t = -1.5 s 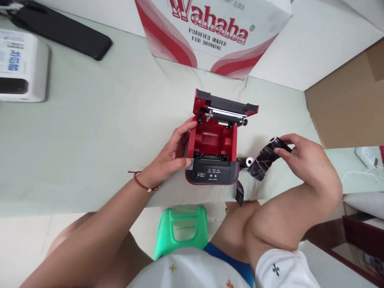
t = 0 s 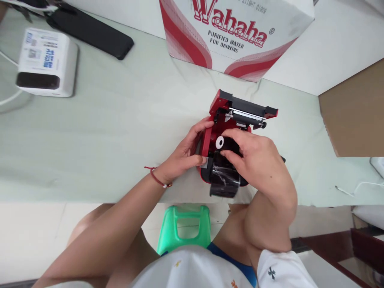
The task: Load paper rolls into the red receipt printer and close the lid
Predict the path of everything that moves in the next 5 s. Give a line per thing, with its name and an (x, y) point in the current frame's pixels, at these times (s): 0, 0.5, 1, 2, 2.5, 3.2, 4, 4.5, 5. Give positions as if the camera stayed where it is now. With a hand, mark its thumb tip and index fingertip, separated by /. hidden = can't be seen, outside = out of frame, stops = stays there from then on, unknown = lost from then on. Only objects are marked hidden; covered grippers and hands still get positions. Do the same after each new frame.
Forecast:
red and black receipt printer with hinged lid: (231, 142) (223, 142) (227, 144) (226, 150) (228, 150) (228, 148) (226, 145) stops
thicker black paper roll with white core: (227, 144) (224, 147) (222, 147) hidden hidden hidden (222, 147) (260, 149) (254, 154)
left hand: (209, 165)/(213, 124) (210, 167)/(215, 124) (208, 132)/(213, 91) (208, 146)/(222, 156) (209, 172)/(219, 123) (206, 169)/(209, 120) (207, 170)/(211, 121) (207, 167)/(214, 120) (207, 164)/(214, 119)
right hand: (227, 149)/(219, 139) (226, 154)/(214, 148) (242, 190)/(224, 190) (256, 161)/(238, 159) (248, 168)/(231, 168) (228, 178)/(212, 175) (227, 150)/(219, 143) (259, 146)/(255, 142) (289, 157)/(284, 153)

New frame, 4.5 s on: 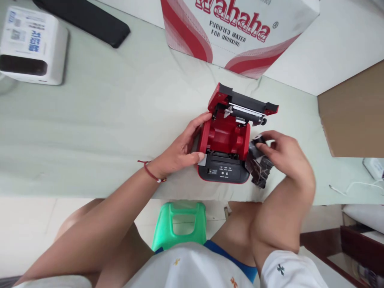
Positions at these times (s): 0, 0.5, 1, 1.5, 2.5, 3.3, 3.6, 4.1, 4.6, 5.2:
red and black receipt printer with hinged lid: (229, 140) (228, 141) (229, 140) (230, 140) (226, 139) (229, 145) (228, 148) (227, 147) (227, 146) (227, 139)
black paper roll with white core: (274, 158) (274, 158) (274, 157) (287, 195) (221, 135) (223, 155) hidden hidden hidden (221, 139)
thicker black paper roll with white core: (259, 146) (253, 151) stops
left hand: (205, 163)/(213, 115) (205, 161)/(213, 115) (205, 160)/(213, 116) (205, 161)/(213, 116) (208, 160)/(215, 116) (191, 121)/(223, 123) (210, 149)/(226, 155) (212, 168)/(228, 154) (209, 168)/(206, 104) (205, 167)/(207, 116)
right hand: (258, 144)/(254, 140) (286, 156)/(282, 152) (273, 149)/(268, 147) (283, 199)/(268, 189) (227, 139)/(221, 126) (240, 191)/(223, 189) (241, 193)/(227, 191) (240, 196)/(222, 189) (243, 198)/(221, 187) (231, 147)/(219, 142)

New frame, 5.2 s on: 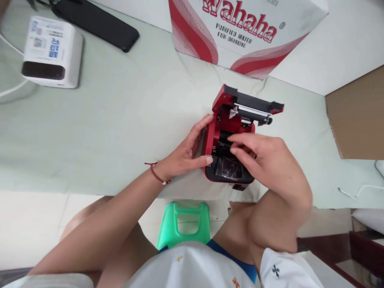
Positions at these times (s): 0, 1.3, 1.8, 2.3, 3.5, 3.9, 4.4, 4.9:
red and black receipt printer with hinged lid: (233, 140) (226, 141) (230, 141) (232, 141) (232, 147) (232, 148) (231, 148) (233, 143)
black paper roll with white core: (227, 140) (278, 151) (284, 152) stops
thicker black paper roll with white core: (259, 152) (259, 152) (273, 188) (230, 144) hidden hidden hidden (258, 151)
left hand: (211, 168)/(213, 117) (209, 132)/(206, 126) (207, 136)/(208, 127) (206, 138)/(209, 128) (196, 134)/(227, 140) (217, 149)/(225, 150) (215, 169)/(221, 111) (211, 163)/(212, 113)
right hand: (236, 147)/(224, 143) (270, 150)/(266, 142) (274, 188)/(262, 182) (234, 146)/(226, 137) (258, 157)/(239, 161) (255, 158)/(240, 164) (254, 192)/(234, 188) (239, 157)/(230, 157)

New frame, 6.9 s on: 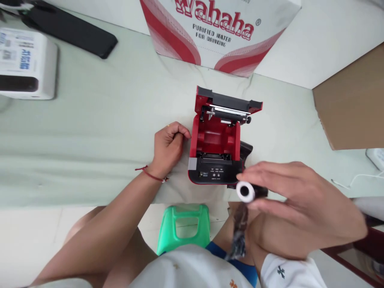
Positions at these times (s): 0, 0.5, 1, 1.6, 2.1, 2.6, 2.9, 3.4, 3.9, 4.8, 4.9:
red and black receipt printer with hinged lid: (217, 141) (217, 141) (217, 141) (219, 149) (215, 149) (216, 149) (215, 149) (219, 143) stops
black paper roll with white core: (251, 192) (213, 140) (212, 149) (212, 149) hidden hidden hidden (215, 145) (239, 150) (252, 144) (254, 144)
thicker black paper roll with white core: (246, 150) (246, 150) (246, 150) (246, 150) (246, 150) (246, 150) (246, 150) hidden hidden (244, 152) (246, 160)
left hand: (181, 138)/(189, 139) (181, 140)/(189, 142) (175, 111)/(181, 111) (164, 108)/(210, 116) (191, 146)/(211, 154) (199, 169)/(193, 113) (197, 166)/(184, 108) (197, 168)/(194, 118) (172, 147)/(166, 145) (185, 152)/(183, 155) (185, 152)/(184, 155)
right hand: (250, 196)/(232, 184) (214, 144)/(208, 140) (209, 176)/(199, 168) (228, 182)/(214, 184) (228, 195)/(214, 190) (228, 190)/(213, 183) (227, 193)/(212, 183) (223, 142)/(213, 136) (243, 158)/(232, 146) (245, 153)/(234, 150) (249, 163)/(236, 161)

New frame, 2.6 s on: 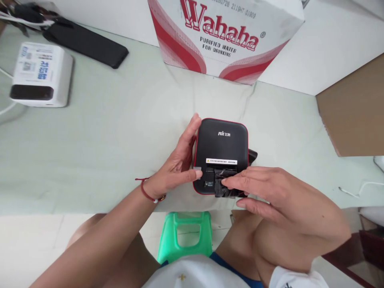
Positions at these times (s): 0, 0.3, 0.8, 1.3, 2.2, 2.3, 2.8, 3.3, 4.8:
black paper roll with white core: hidden hidden (221, 151) (246, 158) (259, 152) stops
thicker black paper roll with white core: (253, 156) (253, 156) hidden hidden (248, 158) (251, 167) (226, 159) (222, 143) (217, 148)
left hand: (205, 177)/(201, 121) (203, 173)/(192, 116) (203, 175)/(201, 126) (177, 153)/(172, 151) (190, 158)/(189, 162) (190, 158)/(189, 161) (190, 158)/(190, 162) (188, 161)/(191, 162) (177, 129)/(195, 102)
right hand: (236, 199)/(219, 191) (235, 202)/(219, 191) (229, 149)/(218, 143) (250, 166)/(239, 153) (250, 160)/(239, 156) (254, 170)/(241, 167) (232, 163)/(218, 153) (227, 143)/(220, 132) (263, 136)/(249, 123)

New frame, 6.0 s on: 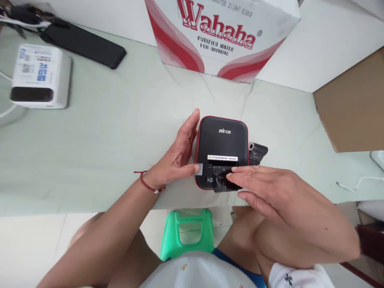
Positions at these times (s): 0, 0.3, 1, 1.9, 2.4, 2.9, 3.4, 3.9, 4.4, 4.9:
black paper roll with white core: (258, 150) (258, 150) hidden hidden (272, 162) (226, 156) (222, 144) (215, 143) hidden hidden
thicker black paper roll with white core: hidden hidden (220, 144) (251, 148) (251, 147) (251, 147) (251, 147) (251, 147) (251, 147) hidden
left hand: (204, 173)/(199, 115) (202, 170)/(193, 119) (202, 173)/(204, 125) (200, 170)/(205, 124) (201, 169)/(205, 125) (201, 169)/(204, 124) (203, 171)/(205, 125) (201, 162)/(195, 106) (179, 140)/(211, 151) (205, 173)/(213, 141)
right hand: (244, 184)/(225, 182) (241, 186)/(225, 185) (227, 146)/(220, 138) (257, 145)/(252, 136) (268, 164)/(264, 161) (232, 165)/(220, 154) (224, 146)/(216, 140) (248, 129)/(240, 103) (244, 161)/(230, 165) (246, 157)/(229, 154)

